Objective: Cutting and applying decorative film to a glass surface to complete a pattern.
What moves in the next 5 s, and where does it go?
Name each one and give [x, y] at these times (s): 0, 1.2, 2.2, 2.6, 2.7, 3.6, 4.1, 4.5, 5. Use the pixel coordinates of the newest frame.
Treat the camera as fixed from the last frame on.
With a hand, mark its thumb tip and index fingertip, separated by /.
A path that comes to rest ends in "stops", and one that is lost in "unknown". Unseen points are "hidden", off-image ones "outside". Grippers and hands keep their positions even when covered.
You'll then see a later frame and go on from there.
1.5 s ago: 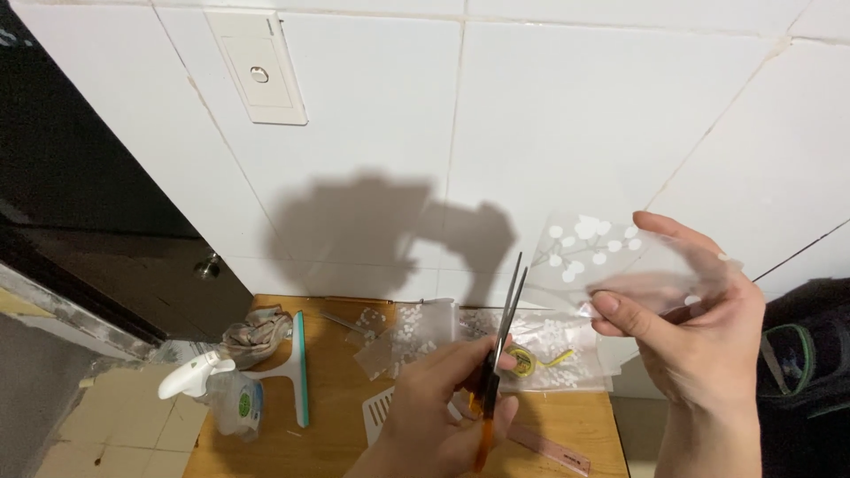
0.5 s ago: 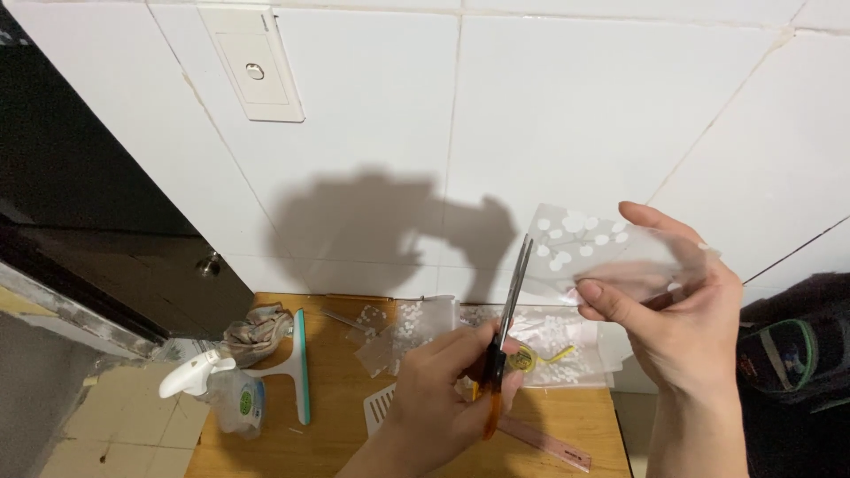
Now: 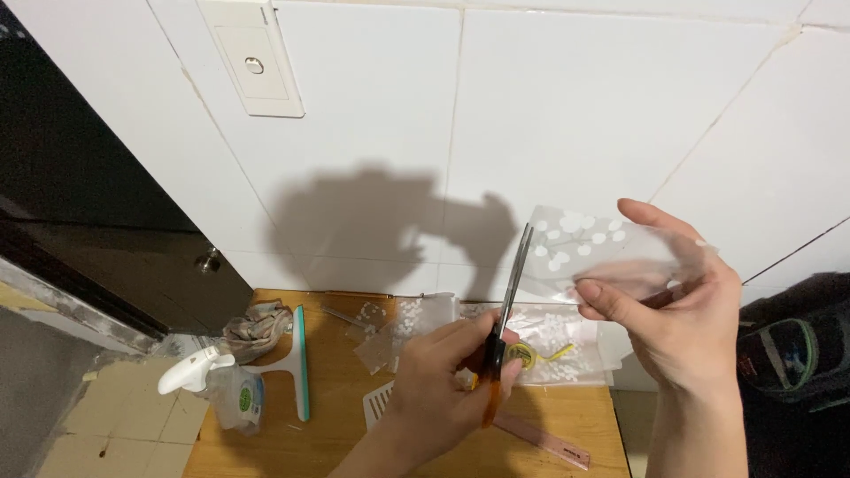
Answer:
orange-handled scissors: [499, 329] [499, 326] [502, 311] [505, 308] [505, 306] [451, 448] [455, 469] [428, 468] [428, 468]
small piece of floral frosted film: [612, 258] [604, 263] [602, 267] [601, 270] [602, 270] [593, 277] [518, 276] [437, 243] [251, 232]
clear spray bottle with white trigger: [223, 389] [223, 389] [223, 389] [223, 389] [223, 389] [223, 389] [223, 389] [223, 389] [269, 361]
left hand: [517, 363]/[505, 324] [518, 365]/[510, 327] [518, 349]/[512, 307] [521, 349]/[515, 302] [521, 347]/[516, 302] [442, 460]/[445, 447] [454, 477]/[445, 474] [311, 455]/[294, 453] [252, 345]/[261, 336]
right hand: [581, 292]/[618, 211] [577, 302]/[610, 214] [576, 305]/[609, 216] [577, 308]/[607, 219] [576, 307]/[608, 219] [600, 302]/[601, 245] [564, 246]/[517, 246] [459, 241]/[452, 221] [256, 240]/[280, 226]

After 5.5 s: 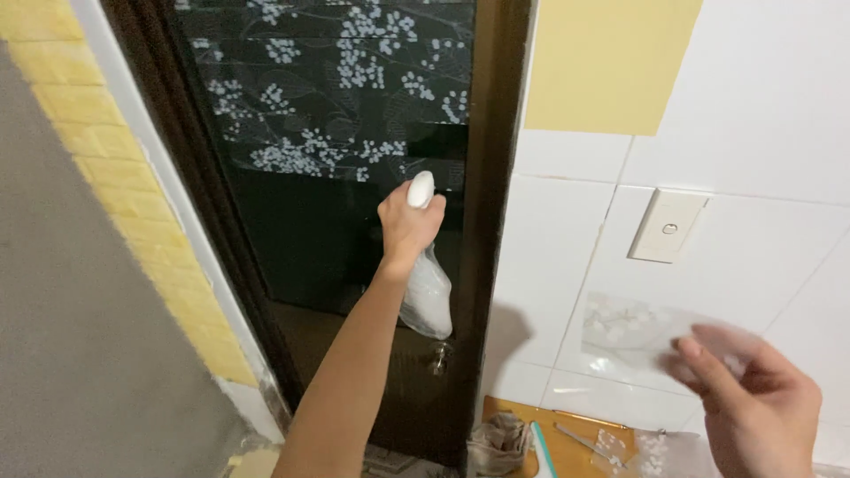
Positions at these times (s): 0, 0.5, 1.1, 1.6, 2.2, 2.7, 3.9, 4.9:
small piece of floral frosted film: [660, 339] [697, 344] [762, 415] [842, 394] outside outside [401, 203] [431, 136]
clear spray bottle with white trigger: [425, 266] [499, 418] outside outside outside outside hidden hidden
white slotted plastic scraper: outside outside outside outside outside outside [285, 182] [402, 174]
left hand: [435, 194]/[426, 199] [536, 380]/[537, 355] outside outside outside outside [270, 195]/[288, 178] [393, 181]/[385, 180]
right hand: [690, 344]/[697, 329] [726, 355]/[746, 352] [800, 420]/[820, 440] outside outside outside [418, 212]/[429, 210] [449, 146]/[458, 150]

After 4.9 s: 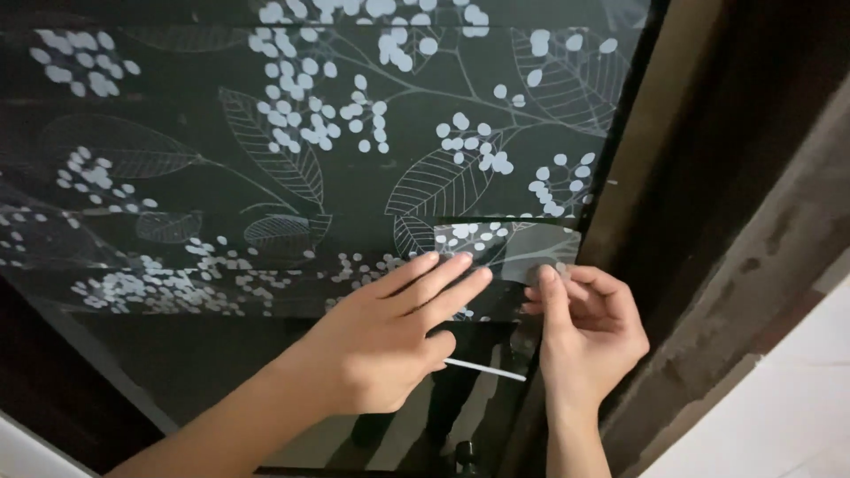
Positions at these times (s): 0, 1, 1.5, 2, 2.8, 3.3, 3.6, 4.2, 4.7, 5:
small piece of floral frosted film: [506, 252] [514, 286] [500, 252] [502, 259] [505, 248] [504, 250] [499, 243] [502, 242] [504, 250] [507, 249]
white slotted plastic scraper: [481, 368] [438, 466] [438, 412] [434, 421] [390, 365] [387, 349] [378, 335] [380, 321] [421, 327] [422, 326]
left hand: [445, 361]/[422, 358] [485, 350]/[487, 355] [449, 265]/[442, 281] [454, 294]/[450, 265] [436, 304]/[438, 269] [404, 294]/[407, 263] [397, 290]/[398, 273] [403, 284]/[406, 270] [422, 290]/[449, 269] [436, 287]/[445, 273]
right hand: [548, 270]/[566, 276] [477, 391]/[490, 368] [465, 331]/[495, 268] [464, 315]/[504, 273] [474, 298]/[531, 245] [454, 292]/[492, 242] [449, 291]/[496, 240] [457, 282]/[487, 235] [491, 277]/[500, 271] [478, 285]/[544, 242]

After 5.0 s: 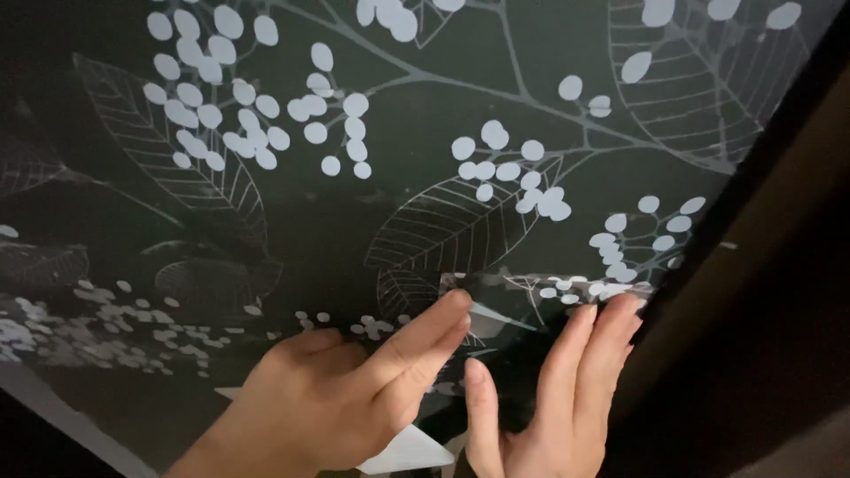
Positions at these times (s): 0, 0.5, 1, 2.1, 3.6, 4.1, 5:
white slotted plastic scraper: [402, 451] [408, 449] [386, 452] [388, 456] [483, 468] [440, 317] [581, 314]
left hand: [428, 366]/[442, 340] [438, 366]/[457, 325] [433, 374]/[429, 346] [420, 368]/[423, 309] outside/[439, 432] [414, 382]/[359, 353] [550, 378]/[515, 312]
right hand: [488, 360]/[589, 309] [480, 360]/[604, 304] [465, 357]/[583, 305] [479, 333]/[571, 288] [552, 455]/[579, 426] [508, 396]/[539, 330] [694, 442]/[702, 398]

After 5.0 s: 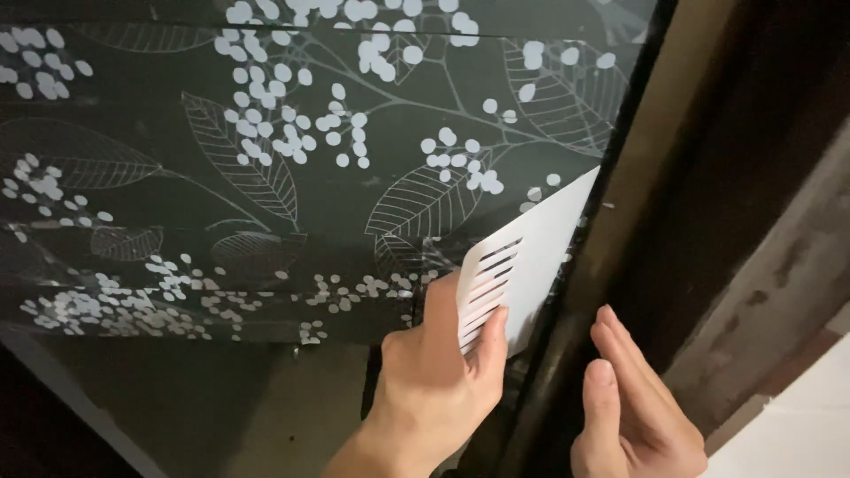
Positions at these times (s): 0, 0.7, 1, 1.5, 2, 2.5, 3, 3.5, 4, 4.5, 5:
white slotted plastic scraper: [518, 268] [522, 269] [524, 275] [358, 286] [464, 278] [207, 232] [252, 257] [403, 434] [414, 423] [414, 425] [405, 437]
left hand: [499, 318]/[471, 269] [501, 324]/[462, 304] [497, 330]/[472, 292] [369, 336]/[305, 338] [439, 325]/[406, 309] [256, 296]/[159, 268] [268, 321]/[229, 269] [348, 432]/[336, 424] [375, 401]/[344, 403] [376, 417]/[339, 411] [360, 432]/[332, 421]
right hand: [600, 354]/[607, 325] [583, 353]/[593, 325] [532, 335]/[548, 293] [513, 319]/[539, 280] [554, 324]/[563, 317] [469, 358]/[517, 277] [478, 354]/[516, 279] [439, 351]/[444, 333] [446, 349]/[447, 337] [446, 348]/[447, 336] [433, 361]/[435, 341]

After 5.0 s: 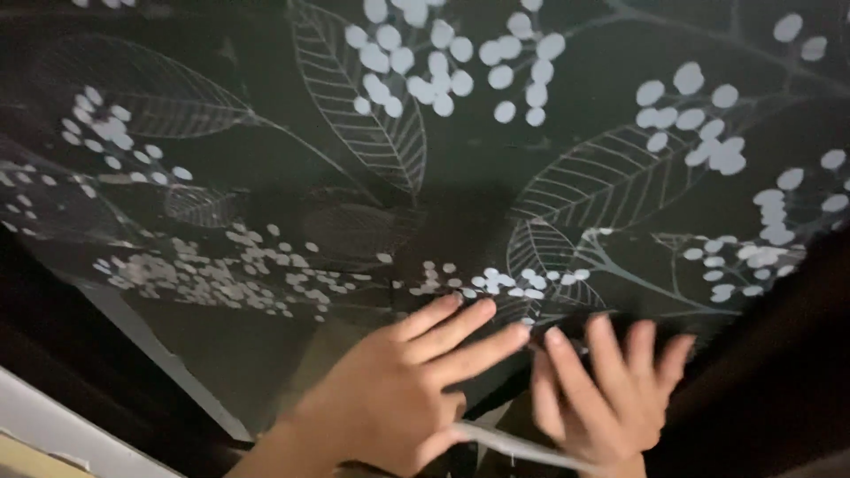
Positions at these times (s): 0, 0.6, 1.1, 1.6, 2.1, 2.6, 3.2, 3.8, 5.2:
white slotted plastic scraper: [518, 447] [457, 428] [497, 431] [512, 439] [521, 439] [530, 442] [513, 450] [373, 391] [360, 392]
left hand: [468, 437]/[427, 412] [406, 405]/[367, 402] [455, 420]/[404, 407] [463, 423]/[420, 409] [477, 427]/[426, 409] [478, 424]/[425, 421] [448, 422]/[430, 423] [346, 406]/[313, 405] [320, 393]/[307, 411]
right hand: [541, 356]/[549, 334] [498, 342]/[518, 326] [572, 342]/[592, 319] [617, 362]/[632, 341] [606, 356]/[645, 340] [592, 351]/[647, 339] [595, 360]/[654, 350] [425, 346]/[430, 321] [421, 331]/[424, 306]

